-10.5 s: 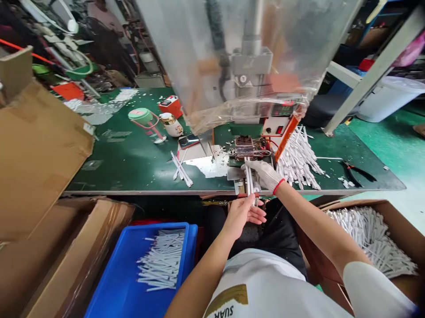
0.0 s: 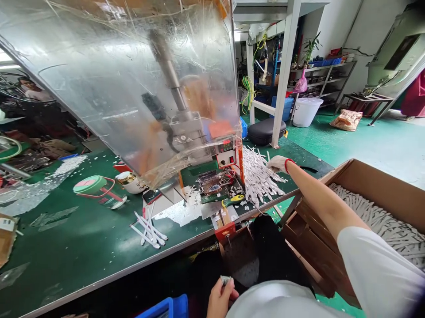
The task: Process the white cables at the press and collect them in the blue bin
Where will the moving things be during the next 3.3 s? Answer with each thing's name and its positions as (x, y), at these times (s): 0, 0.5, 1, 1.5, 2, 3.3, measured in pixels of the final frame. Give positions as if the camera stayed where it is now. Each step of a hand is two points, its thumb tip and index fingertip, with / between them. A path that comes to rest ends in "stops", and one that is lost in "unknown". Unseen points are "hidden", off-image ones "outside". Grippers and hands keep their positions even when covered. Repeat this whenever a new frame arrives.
small bunch of white cables: hidden (251, 204) (237, 212) (228, 213) (219, 211) (220, 213)
left hand: (234, 277)/(235, 289) (252, 232)/(254, 240) (245, 242)/(245, 250) (239, 240)/(245, 241) (229, 228)/(239, 237) (224, 224)/(240, 235)

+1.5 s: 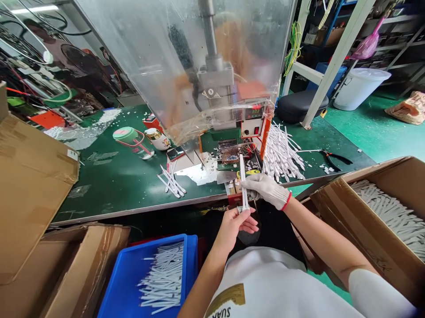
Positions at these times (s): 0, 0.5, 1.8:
small bunch of white cables: (243, 183) (234, 179) (234, 181)
left hand: (250, 208)/(254, 211) (242, 196)/(249, 206) (238, 191)/(251, 205)
right hand: (240, 183)/(244, 190) (232, 176)/(235, 181) (229, 164)/(229, 168)

